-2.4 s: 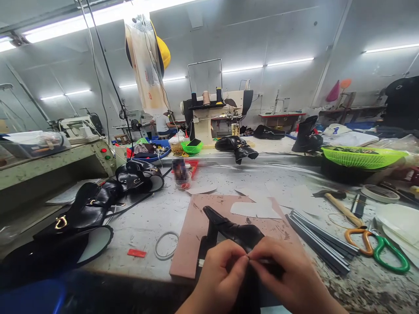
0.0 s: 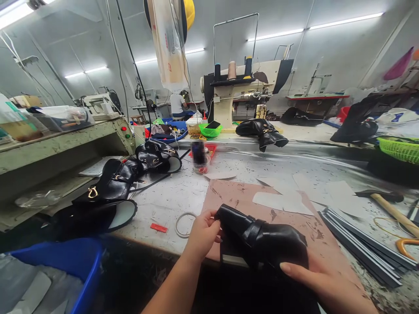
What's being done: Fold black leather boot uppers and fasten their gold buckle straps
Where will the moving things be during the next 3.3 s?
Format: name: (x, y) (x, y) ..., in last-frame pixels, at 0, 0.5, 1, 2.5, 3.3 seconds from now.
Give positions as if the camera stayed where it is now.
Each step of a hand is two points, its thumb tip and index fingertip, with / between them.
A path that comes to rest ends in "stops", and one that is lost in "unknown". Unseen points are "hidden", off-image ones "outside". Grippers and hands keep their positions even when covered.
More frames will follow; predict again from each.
black leather boot upper with gold buckle: (268, 249) (270, 250) (274, 250) (276, 251) (278, 251)
left hand: (224, 222)/(226, 217) (228, 209)/(228, 215) (237, 210)/(235, 216) (278, 248)/(271, 238) (288, 254)/(283, 243)
right hand: (282, 257)/(270, 246) (279, 259)/(263, 240) (284, 260)/(273, 253) (289, 269)/(272, 251) (288, 262)/(274, 251)

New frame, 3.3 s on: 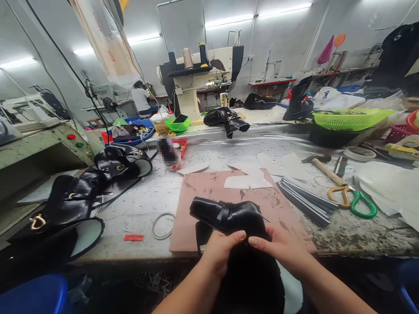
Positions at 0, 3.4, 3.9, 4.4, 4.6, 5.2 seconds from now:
black leather boot upper with gold buckle: (242, 231) hidden (275, 201) stops
right hand: (246, 240)/(238, 233) outside outside unknown

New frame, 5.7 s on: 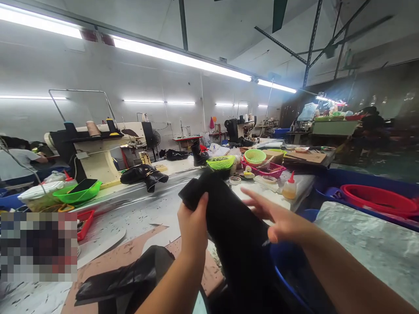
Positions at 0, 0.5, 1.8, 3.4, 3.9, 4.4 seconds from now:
black fabric boot lining: (236, 235) (227, 236) (268, 273) hidden outside hidden
left hand: (207, 192)/(202, 186) (192, 195)/(187, 192) (252, 250)/(245, 244) unknown
right hand: (262, 239)/(237, 189) (237, 233)/(230, 221) (264, 222)/(262, 235) (179, 274)/(168, 273) (150, 285)/(145, 272) outside/(123, 289)

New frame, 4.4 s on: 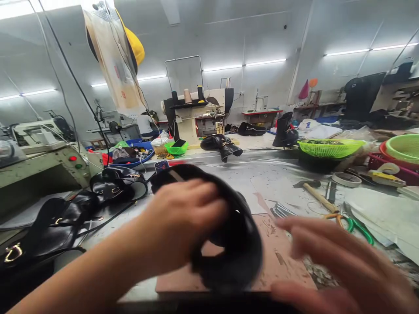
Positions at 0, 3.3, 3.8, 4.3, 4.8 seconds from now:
black leather boot upper with gold buckle: hidden (191, 307) outside hidden hidden
right hand: (275, 275)/(261, 237) outside outside outside (246, 284)/(263, 300)

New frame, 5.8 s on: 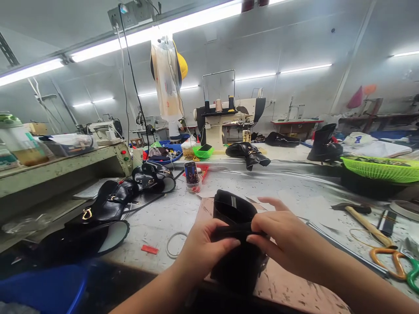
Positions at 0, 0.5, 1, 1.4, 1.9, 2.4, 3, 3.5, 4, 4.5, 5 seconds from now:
black leather boot upper with gold buckle: (237, 253) (239, 247) (245, 248) (248, 258) (255, 274) (256, 279) (248, 283) (260, 274) (253, 270) (268, 265) (278, 268)
left hand: (239, 242)/(235, 238) (227, 235)/(229, 237) (229, 242)/(234, 249) (234, 240)/(242, 243) (224, 250)/(242, 259) (225, 267)/(234, 276) (233, 270)/(228, 267) (246, 257)/(262, 244) (236, 245)/(263, 242) (254, 232)/(265, 236) (267, 242)/(265, 241)
right hand: (252, 231)/(263, 243) (254, 230)/(259, 232) (256, 230)/(266, 235) (256, 226)/(262, 235) (250, 242)/(265, 245) (266, 261)/(272, 251) (265, 259)/(276, 264) (270, 235)/(281, 251) (276, 239)/(301, 250) (291, 236)/(315, 248) (274, 235)/(285, 234)

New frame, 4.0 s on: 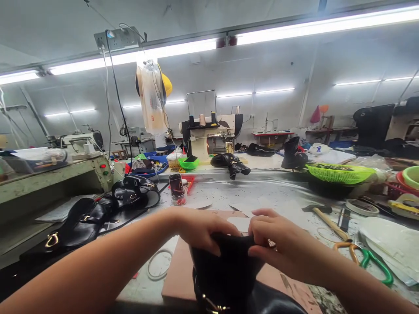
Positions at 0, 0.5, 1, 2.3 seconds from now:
black leather boot upper with gold buckle: (229, 279) (243, 273) (250, 274) (243, 263)
left hand: (215, 256)/(239, 250) (231, 242)/(240, 244) (242, 249)/(239, 248) (248, 265)/(258, 276)
right hand: (249, 246)/(268, 253) (262, 241)/(280, 250) (247, 242)/(256, 240) (253, 254)/(248, 258)

